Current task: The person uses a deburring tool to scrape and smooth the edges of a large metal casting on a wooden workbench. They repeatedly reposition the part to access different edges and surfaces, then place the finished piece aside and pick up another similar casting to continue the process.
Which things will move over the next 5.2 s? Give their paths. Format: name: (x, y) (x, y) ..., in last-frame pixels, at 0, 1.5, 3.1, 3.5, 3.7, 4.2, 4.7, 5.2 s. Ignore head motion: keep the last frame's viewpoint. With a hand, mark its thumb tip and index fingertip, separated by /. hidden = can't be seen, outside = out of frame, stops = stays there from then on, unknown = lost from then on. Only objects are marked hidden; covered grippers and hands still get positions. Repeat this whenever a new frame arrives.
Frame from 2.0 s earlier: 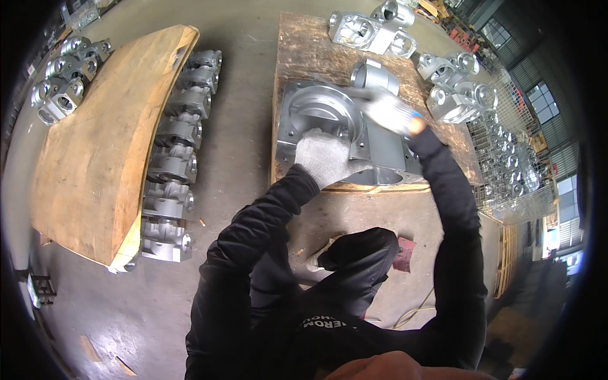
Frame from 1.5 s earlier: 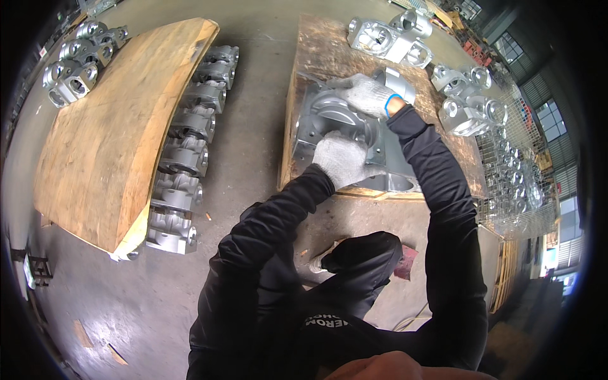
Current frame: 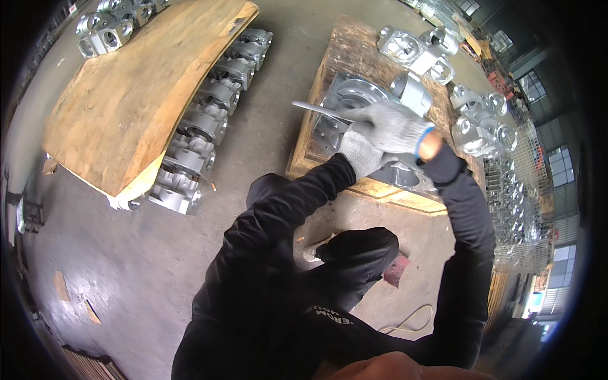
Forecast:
large silver metal casting: (385, 142) (397, 141) (399, 143) (399, 139) (397, 138) (400, 138) stops
metal file with green-black handle: (333, 113) (307, 142) (448, 207) (448, 164) (449, 170) (448, 190) (448, 172) (447, 161)
left hand: (395, 155)/(386, 131) (350, 117)/(347, 106) (368, 141)/(362, 130) (365, 146)/(355, 125) (363, 143)/(355, 121) (371, 141)/(369, 115) (380, 125)/(384, 108) (384, 130)/(369, 112)
right hand: (362, 128)/(344, 113) (312, 147)/(301, 150) (437, 230)/(440, 219) (446, 178)/(447, 167) (445, 187)/(449, 175) (442, 205)/(451, 194) (444, 191)/(447, 180) (441, 186)/(443, 175)

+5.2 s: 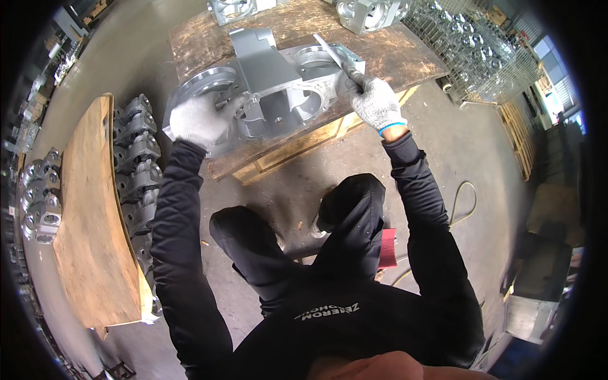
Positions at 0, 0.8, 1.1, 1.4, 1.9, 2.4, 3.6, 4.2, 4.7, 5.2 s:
metal file with green-black handle: (339, 62) (309, 78) (303, 78) (300, 71) (276, 96) (256, 88) (260, 74) (267, 139) (274, 163) (298, 157)
left hand: (243, 104)/(223, 100) (246, 99)/(221, 100) (246, 98)/(226, 94) (249, 99)/(229, 94) (240, 92)/(229, 91) (227, 92)/(216, 97) (231, 131)/(221, 127) (218, 105)/(213, 100) (212, 107)/(207, 103) (206, 109)/(204, 97)
right hand: (355, 91)/(348, 78) (322, 104)/(319, 91) (310, 105)/(307, 92) (312, 104)/(312, 84) (285, 117)/(279, 94) (260, 113)/(257, 96) (263, 77)/(269, 85) (282, 166)/(276, 145) (291, 192)/(286, 172) (316, 185)/(315, 163)

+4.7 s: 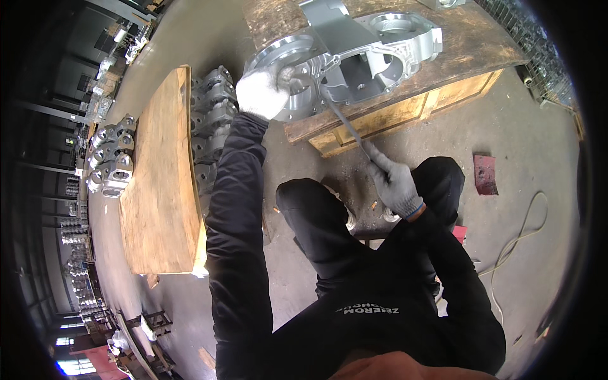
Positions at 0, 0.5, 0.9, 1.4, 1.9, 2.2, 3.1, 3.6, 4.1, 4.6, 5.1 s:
large silver metal casting: (348, 52) (342, 55) (341, 54) (345, 54) (346, 61) (346, 61) (341, 62) (331, 64) (310, 67) (316, 94) (351, 91)
metal file with green-black handle: (351, 131) (369, 130) (429, 39) (448, 78) (385, 109) (386, 105) (334, 82) (326, 85) (313, 56) (356, 62) (403, 74)
left hand: (288, 71)/(284, 67) (283, 73)/(280, 62) (278, 73)/(274, 67) (284, 69)/(279, 62) (376, 100)/(395, 121) (380, 89)/(394, 108) (291, 58)/(282, 57) (281, 50)/(275, 66) (282, 49)/(274, 67) (288, 46)/(279, 60) (297, 46)/(288, 64)
right hand: (367, 163)/(363, 141) (394, 160)/(394, 137) (435, 61)/(435, 51) (440, 110)/(445, 90) (404, 133)/(392, 119) (395, 124)/(393, 116) (354, 107)/(349, 107) (352, 110)/(348, 107) (328, 71)/(327, 74) (367, 78)/(365, 72) (393, 93)/(380, 81)

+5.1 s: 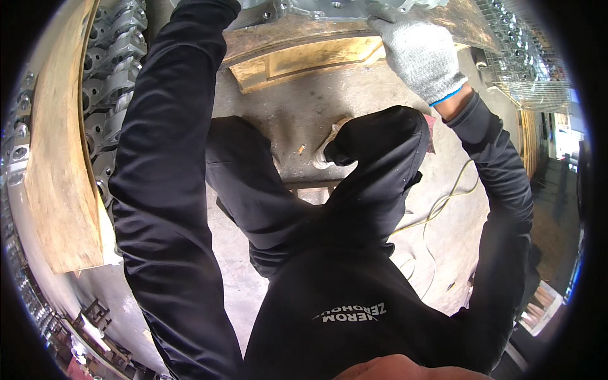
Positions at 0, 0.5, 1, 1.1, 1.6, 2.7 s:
large silver metal casting: (318, 8) (360, 16) (337, 14) (324, 8) outside outside
metal file with green-black handle: (378, 11) (419, 50) (427, 39) (429, 49) (392, 53) (350, 154)
right hand: (396, 21)/(377, 3) (428, 75)/(427, 52) (435, 75)/(434, 59) (434, 75)/(434, 58) (436, 108)/(443, 89) (342, 205)/(346, 214)

